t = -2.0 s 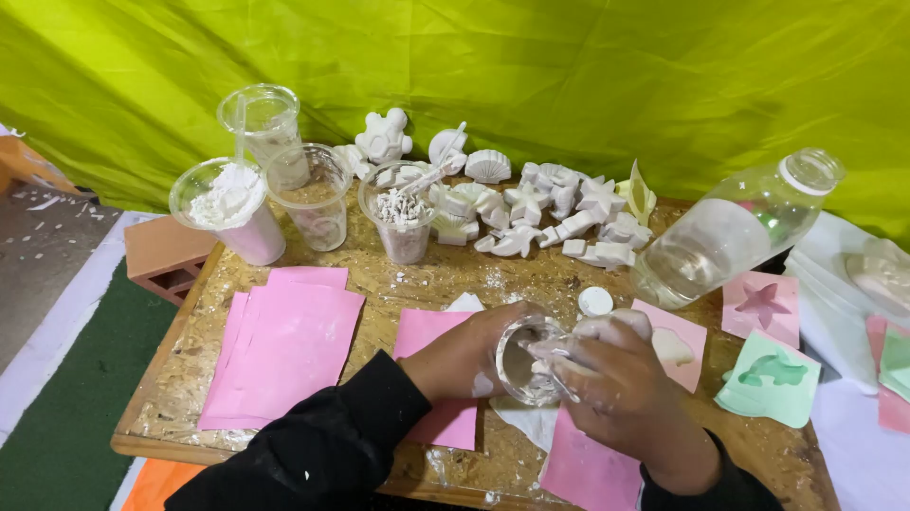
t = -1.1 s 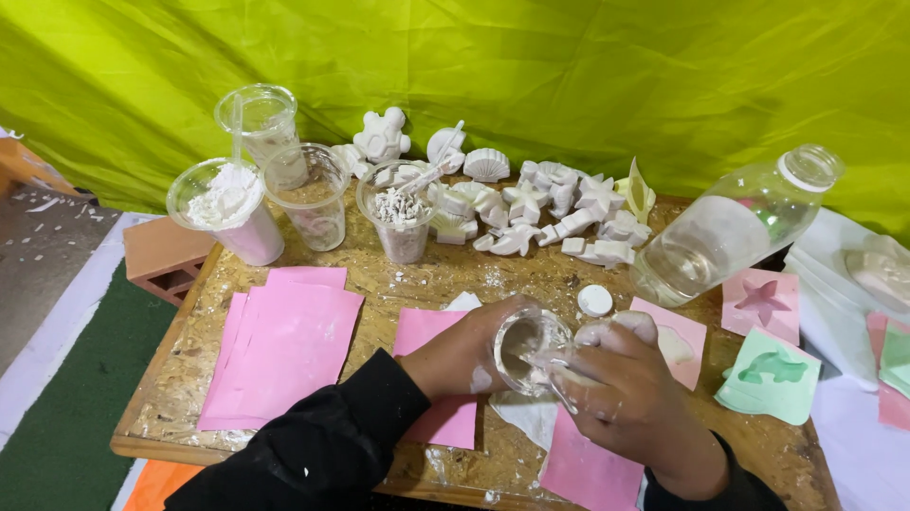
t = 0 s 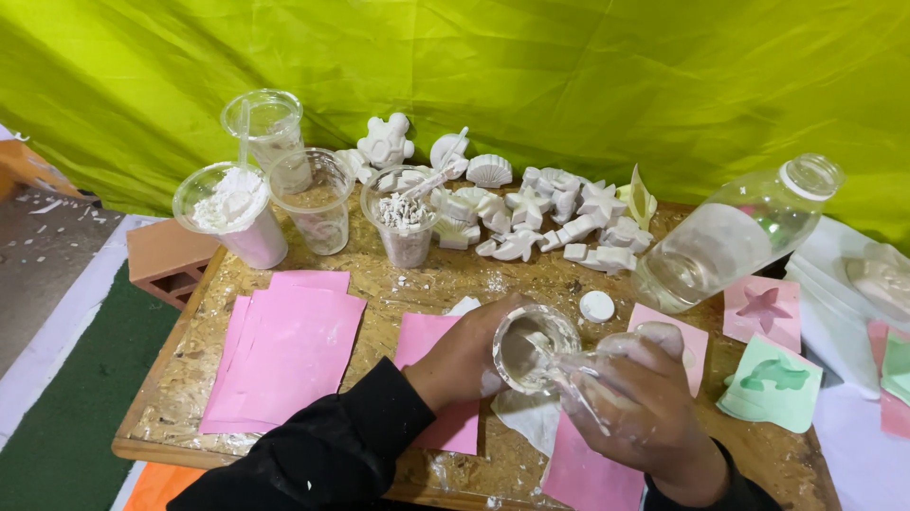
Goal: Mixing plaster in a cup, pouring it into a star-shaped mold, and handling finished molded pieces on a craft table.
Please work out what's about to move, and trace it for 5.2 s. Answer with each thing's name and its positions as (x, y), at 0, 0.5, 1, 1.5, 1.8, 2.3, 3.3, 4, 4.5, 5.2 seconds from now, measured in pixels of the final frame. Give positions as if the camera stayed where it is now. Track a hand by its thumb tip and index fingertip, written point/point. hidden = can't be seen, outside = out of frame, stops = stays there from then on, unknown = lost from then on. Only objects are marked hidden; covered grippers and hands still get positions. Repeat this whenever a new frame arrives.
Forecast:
plaster-coated stirring spoon: (560, 369) (558, 356) (560, 367) (570, 354) (565, 366) (572, 362) (567, 361) (571, 374) (573, 363) (563, 364)
left hand: (538, 369)/(546, 323) (537, 347)/(542, 330) (539, 350)/(539, 333) (542, 358)/(542, 314) (545, 366)/(543, 311) (541, 365)/(552, 309) (535, 375)/(531, 291) (544, 376)/(553, 332) (545, 378)/(547, 336) (547, 375)/(553, 326)
right hand: (563, 392)/(580, 387) (574, 380)/(581, 365) (550, 372)/(545, 357) (568, 356)/(575, 349) (561, 365)/(546, 353) (569, 361)/(573, 353) (569, 368)/(575, 351) (570, 380)/(564, 360) (599, 375)/(619, 336) (549, 363)/(562, 358)

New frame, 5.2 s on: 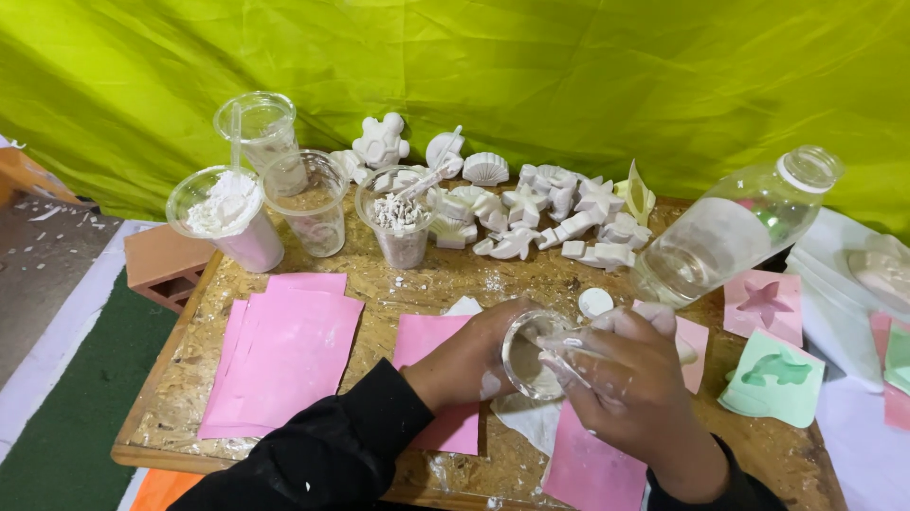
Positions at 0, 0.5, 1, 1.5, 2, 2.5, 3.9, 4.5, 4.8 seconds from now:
clear plastic mixing cup: (539, 356) (538, 349) (539, 351) (538, 350) (538, 349) (534, 348) (532, 349) (531, 339) (530, 337)
plaster-coated stirring spoon: (560, 363) (572, 363) (564, 363) (562, 358) (576, 343) (554, 364) (549, 368) (551, 353) (556, 337)
left hand: (545, 374)/(551, 324) (540, 361)/(549, 336) (536, 365)/(547, 333) (539, 379)/(549, 317) (534, 383)/(541, 307) (548, 377)/(552, 329) (540, 361)/(545, 320) (538, 374)/(543, 299) (536, 374)/(544, 299)
right hand: (546, 362)/(560, 357) (582, 369)/(578, 351) (569, 372)/(557, 356) (569, 355)/(559, 353) (574, 350)/(583, 328) (555, 372)/(553, 359) (560, 363)/(553, 363) (575, 354)/(554, 348) (577, 345)/(572, 352)

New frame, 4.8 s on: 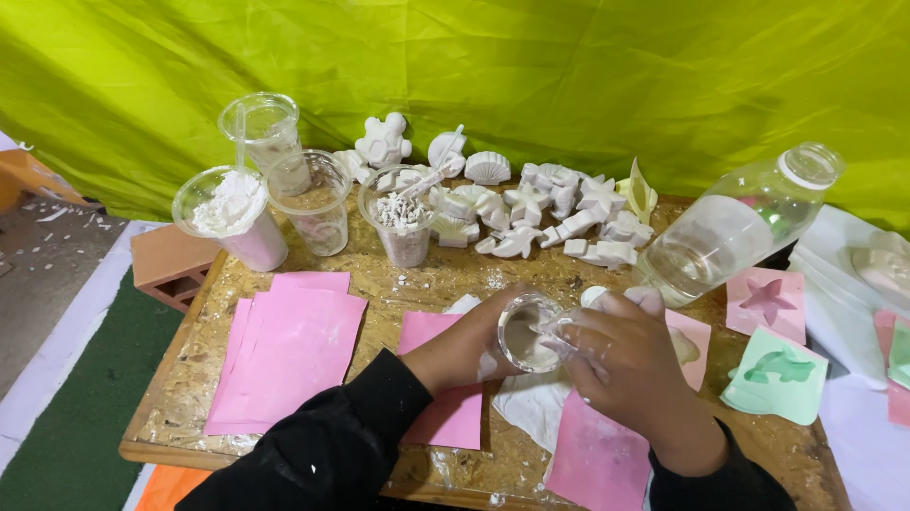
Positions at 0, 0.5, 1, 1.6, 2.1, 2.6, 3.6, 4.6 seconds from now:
plaster-coated stirring spoon: (557, 335) (575, 316) (558, 322) (561, 306) (574, 307) stops
plastic cup of white plaster powder: (232, 219) (232, 219) (232, 219) (225, 221) (187, 221) (394, 300) (501, 354) (467, 313)
clear plastic powder spoon: (240, 152) (240, 152) (240, 152) (243, 167) (195, 136) (476, 294) (573, 368) hidden
left hand: (539, 372)/(546, 298) (541, 366)/(537, 285) (389, 268)/(377, 273) (280, 214)/(130, 211) (235, 197)/(145, 204) (414, 349)/(405, 242) (498, 406)/(510, 302) (483, 359)/(467, 264)
right hand: (579, 343)/(574, 350) (578, 321)/(586, 314) (572, 328)/(564, 329) (567, 311)/(580, 285) (588, 307)/(620, 265) (633, 379)/(638, 336) (593, 370)/(573, 364) (588, 352)/(575, 329)

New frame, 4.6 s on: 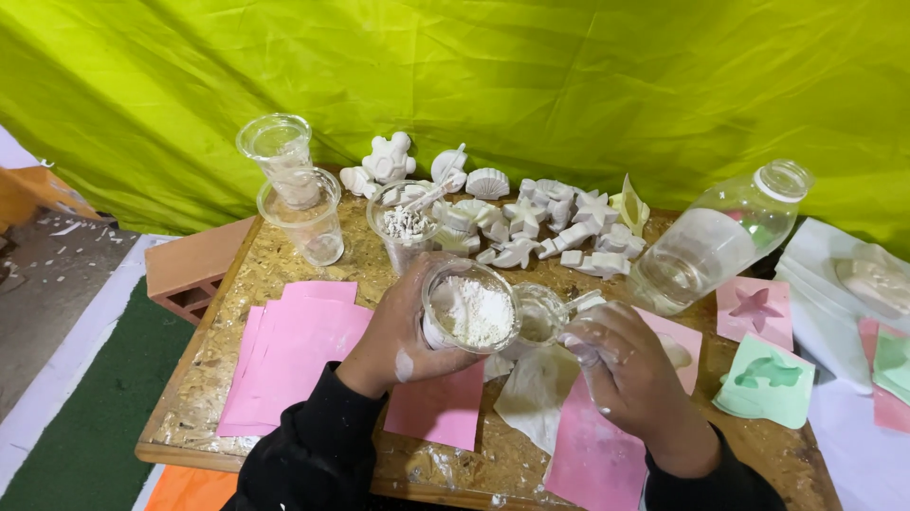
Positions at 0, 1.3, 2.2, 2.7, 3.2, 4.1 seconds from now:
clear plastic mixing cup: (535, 319) (535, 319) (531, 325) (554, 323) (560, 311) (544, 307)
plaster-coated stirring spoon: (572, 307) (572, 307) (571, 312) (594, 315) (596, 302) (575, 326)
plastic cup of white plaster powder: (468, 311) (376, 266) (350, 269) stops
clear plastic powder spoon: hidden (433, 247) (413, 248) stops
left hand: (483, 353)/(468, 266) (391, 299)/(359, 224) (369, 308)/(307, 201) (383, 365)/(358, 276) (553, 355)/(571, 259) (550, 348)/(553, 268)
right hand: (582, 349)/(569, 328) (550, 334)/(637, 258) (521, 358)/(585, 269) (541, 365)/(613, 277) (567, 350)/(606, 322) (586, 343)/(588, 328)

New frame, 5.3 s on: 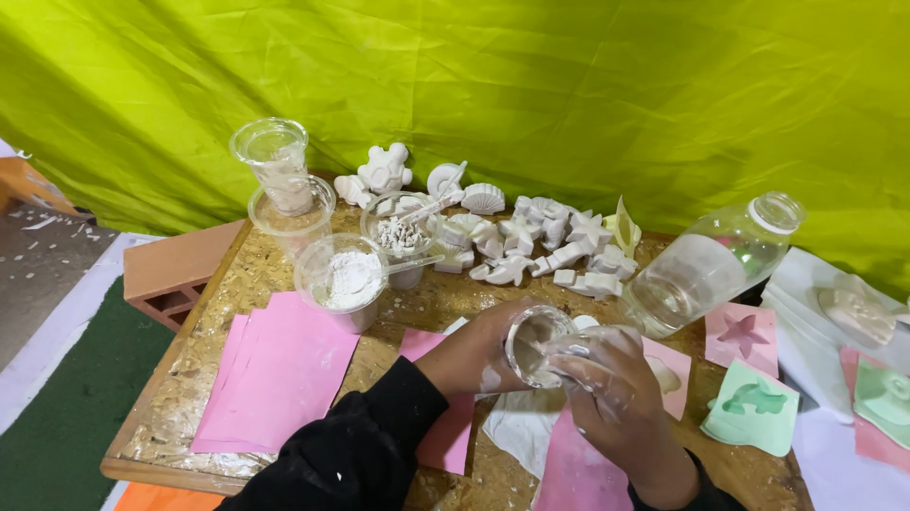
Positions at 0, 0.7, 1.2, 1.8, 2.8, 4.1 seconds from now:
plaster-coated stirring spoon: (562, 358) (557, 358) (568, 373) (573, 369) (571, 371) (572, 377)
left hand: (544, 389)/(559, 316) (551, 380)/(559, 324) (552, 384)/(566, 335) (541, 391)/(560, 321) (550, 377)/(562, 332) (549, 384)/(565, 329)
right hand: (577, 375)/(577, 362) (553, 384)/(545, 369) (570, 373)/(565, 360) (576, 365)/(572, 349) (572, 364)/(569, 361) (570, 384)/(573, 373)

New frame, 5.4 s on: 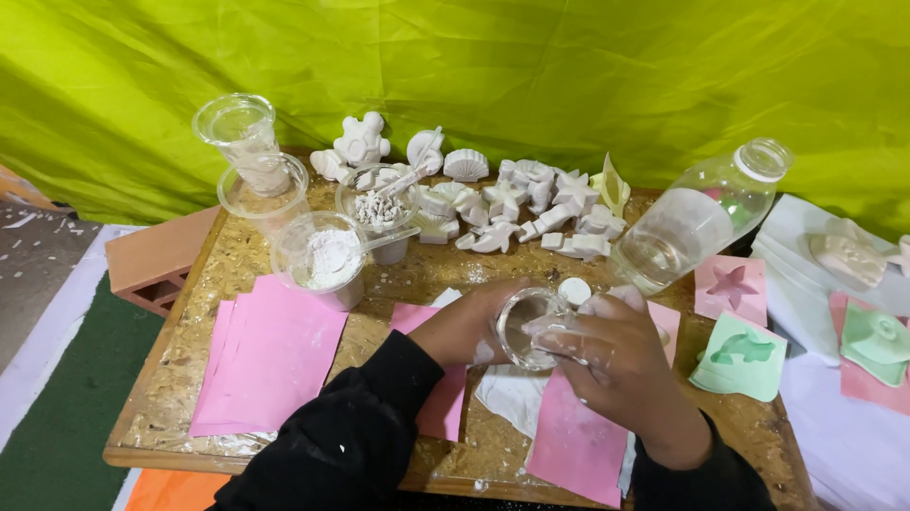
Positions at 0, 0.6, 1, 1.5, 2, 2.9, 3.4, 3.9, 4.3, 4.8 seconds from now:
plaster-coated stirring spoon: (559, 348) (547, 333) (554, 346) (563, 339) (561, 344) (560, 359) (559, 344) (556, 350) stops
right hand: (548, 349)/(544, 341) (545, 350)/(535, 357) (558, 342)/(547, 336) (566, 330)/(552, 329) (554, 340)/(545, 331) (555, 366)/(547, 353) (561, 340)/(550, 338) (553, 341)/(540, 341) (545, 346)/(542, 347) (545, 348)/(543, 347)

